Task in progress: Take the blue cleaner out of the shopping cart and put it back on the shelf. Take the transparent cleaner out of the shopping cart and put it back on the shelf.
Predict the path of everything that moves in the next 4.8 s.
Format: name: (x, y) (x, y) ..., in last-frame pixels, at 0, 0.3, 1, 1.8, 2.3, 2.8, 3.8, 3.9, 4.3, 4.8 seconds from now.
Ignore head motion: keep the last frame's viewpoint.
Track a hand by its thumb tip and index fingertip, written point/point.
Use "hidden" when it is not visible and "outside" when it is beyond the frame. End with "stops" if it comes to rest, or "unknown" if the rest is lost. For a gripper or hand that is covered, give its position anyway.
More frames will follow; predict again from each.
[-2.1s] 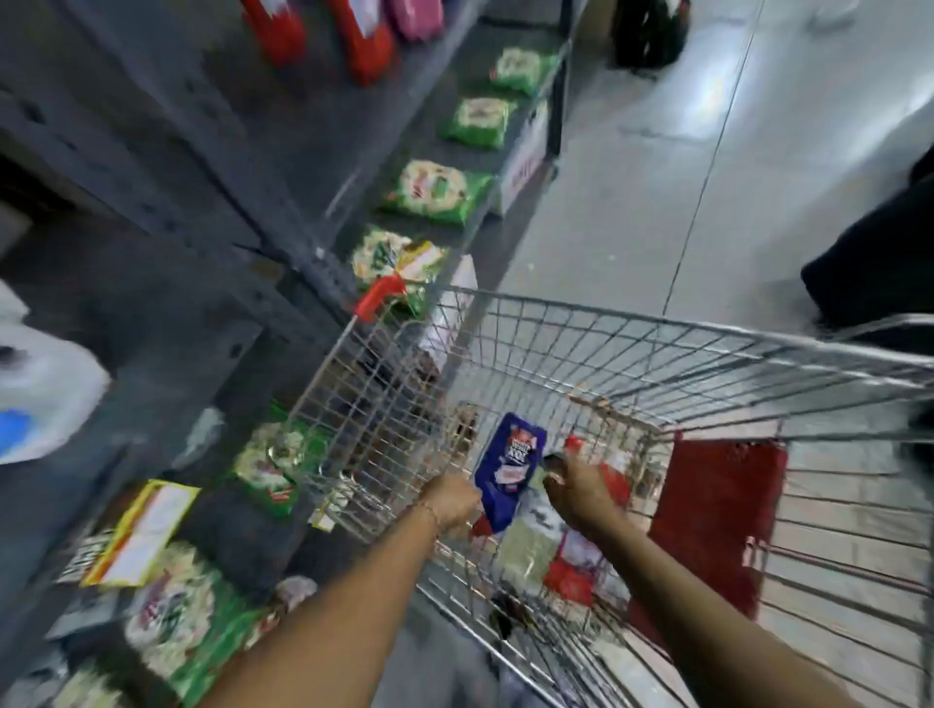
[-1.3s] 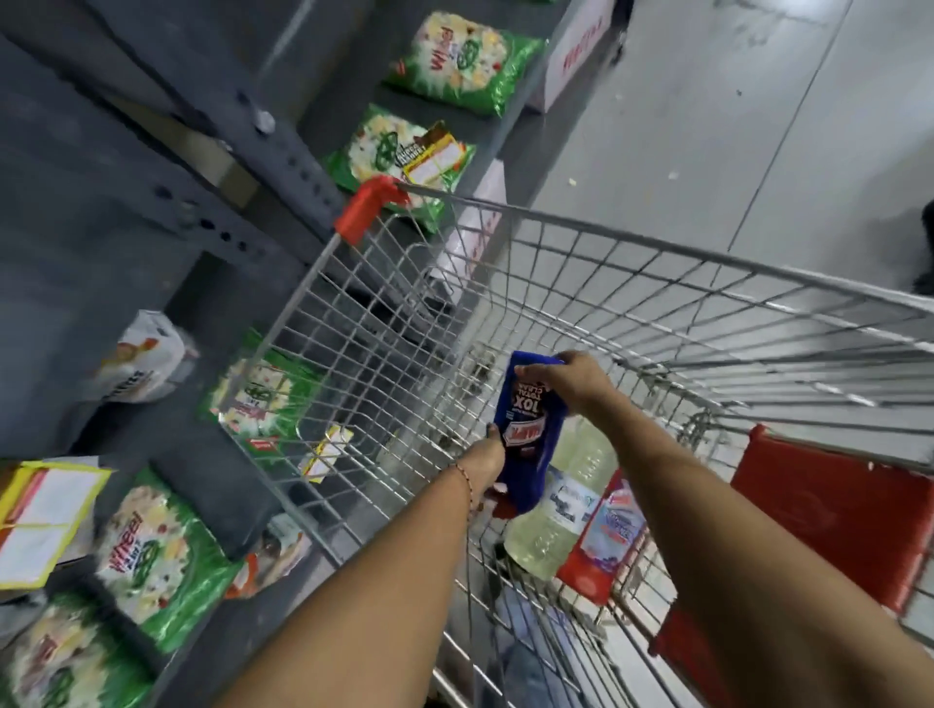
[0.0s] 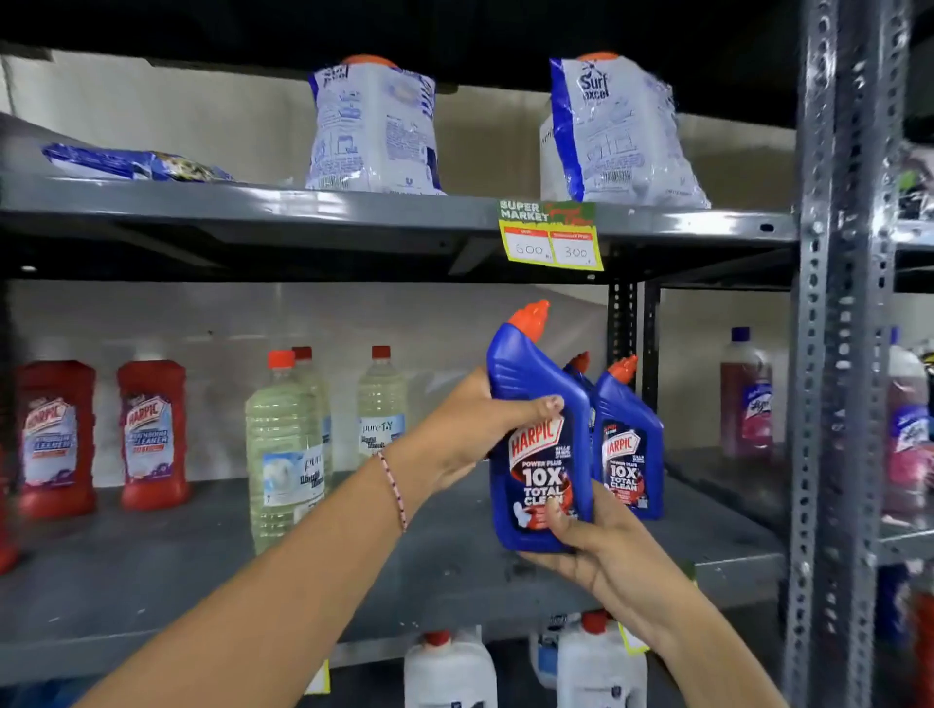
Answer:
blue Harpic toilet cleaner bottle: (540, 441) (516, 465) (515, 444) hidden hidden hidden hidden (521, 455) stops
transparent liquid bleach bottle: outside outside outside outside outside outside (455, 471) (409, 461) (360, 478) (385, 445)
left hand: (559, 406)/(551, 385) (535, 460)/(513, 426) (527, 501)/(513, 476) outside unknown
right hand: (540, 515)/(534, 478) (519, 528)/(525, 482) (519, 508)/(532, 484) outside outside outside (437, 363)/(478, 357) (400, 377)/(426, 361) (329, 451)/(348, 431) (354, 516)/(389, 484)

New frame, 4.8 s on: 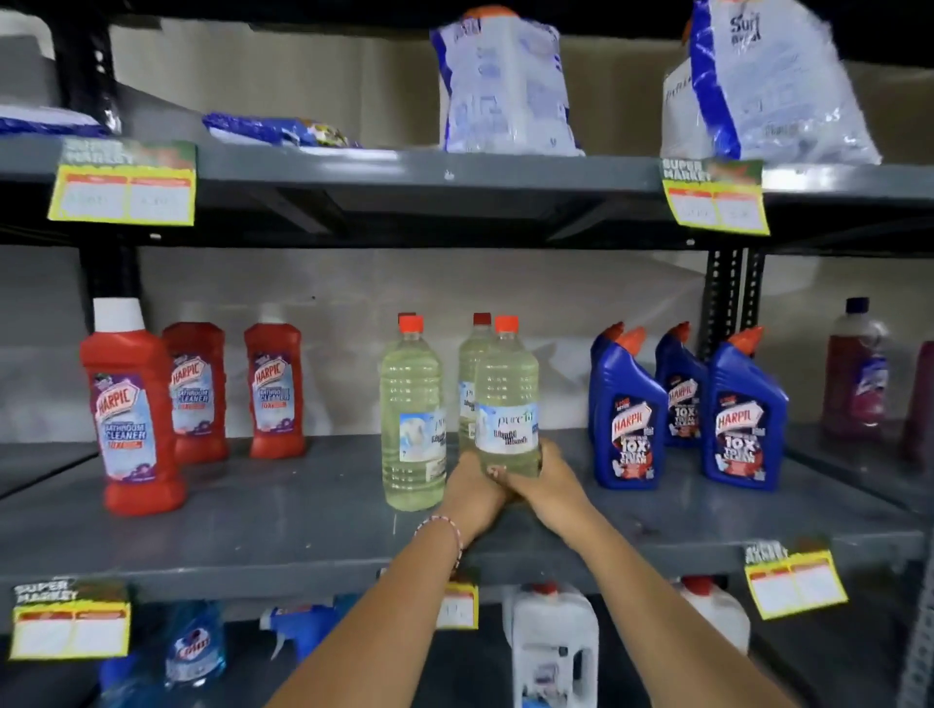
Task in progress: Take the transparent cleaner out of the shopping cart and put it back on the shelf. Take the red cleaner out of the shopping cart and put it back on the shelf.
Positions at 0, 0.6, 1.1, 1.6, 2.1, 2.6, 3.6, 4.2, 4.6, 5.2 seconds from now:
red Harpic bathroom cleaner bottle: outside outside outside outside outside (842, 588) (273, 424) (250, 414) (218, 412) (217, 414)
red Harpic bathroom cleaner bottle: (130, 413) hidden hidden hidden hidden hidden (87, 416) (124, 417) stops
left hand: (525, 475)/(528, 463) outside outside outside outside (860, 473)/(850, 476) (142, 462)/(85, 442) (153, 491)/(161, 452) (144, 490)/(155, 456) (144, 494)/(159, 461)
right hand: (484, 474)/(508, 446) outside outside outside outside outside/(816, 627) (247, 510)/(265, 461) (228, 501)/(262, 463) (200, 498)/(235, 463) (210, 498)/(236, 469)

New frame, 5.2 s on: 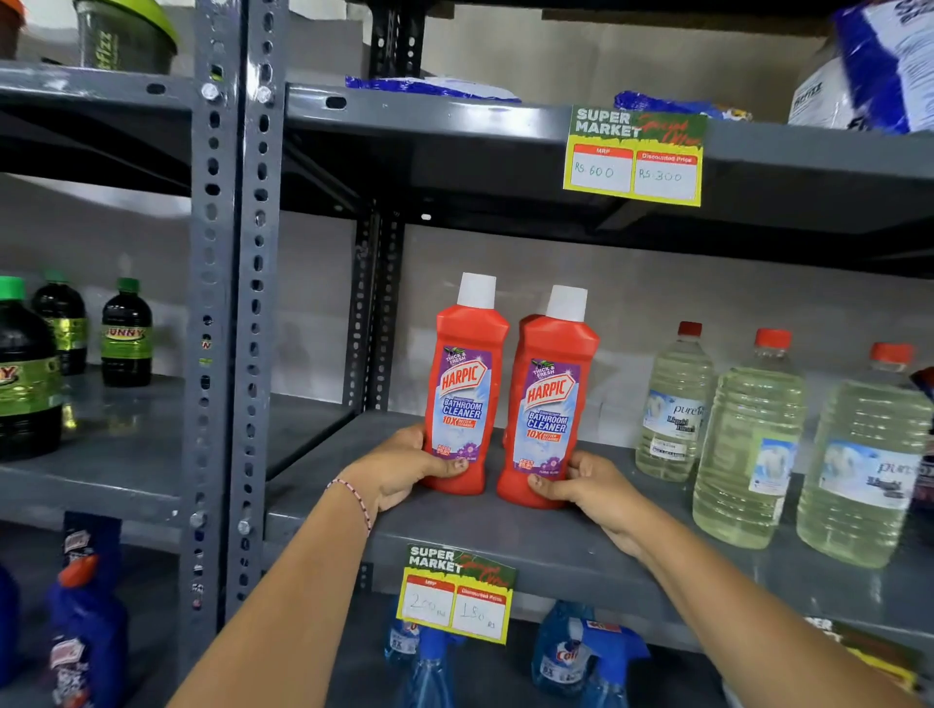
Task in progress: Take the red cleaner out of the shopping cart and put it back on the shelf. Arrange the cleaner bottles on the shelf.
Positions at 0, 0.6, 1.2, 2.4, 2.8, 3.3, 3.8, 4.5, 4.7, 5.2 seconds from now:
transparent liquid bleach bottle: (752, 444) (752, 444) (752, 444) (721, 440) (745, 440) stops
left hand: (467, 470)/(468, 438) (468, 468)/(465, 435) (492, 466)/(451, 408) (679, 436)/(722, 466) (769, 462)/(765, 451) (891, 447)/(840, 463) (922, 461)/(850, 477) outside outside outside
right hand: (529, 487)/(533, 459) (527, 485)/(530, 456) (634, 522)/(630, 485) (743, 515)/(757, 482) (801, 525)/(785, 501) (930, 497)/(904, 490) (908, 516)/(871, 490) outside outside outside

